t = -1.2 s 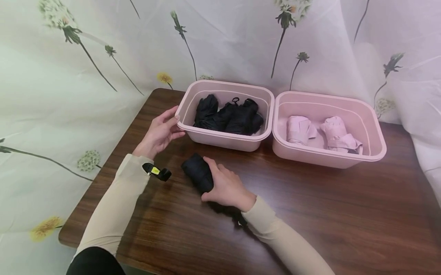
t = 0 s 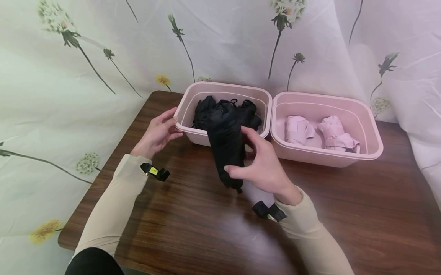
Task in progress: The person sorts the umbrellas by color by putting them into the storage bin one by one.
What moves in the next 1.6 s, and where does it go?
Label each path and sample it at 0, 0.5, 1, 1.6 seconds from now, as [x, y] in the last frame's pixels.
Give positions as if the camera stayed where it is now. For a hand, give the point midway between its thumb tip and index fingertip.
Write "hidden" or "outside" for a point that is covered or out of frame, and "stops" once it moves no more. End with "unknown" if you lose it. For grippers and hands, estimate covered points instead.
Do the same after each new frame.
folded black umbrella: [227, 147] [250, 116] [268, 99] [263, 100]
right hand: [219, 148] [238, 128] [258, 102] [255, 97]

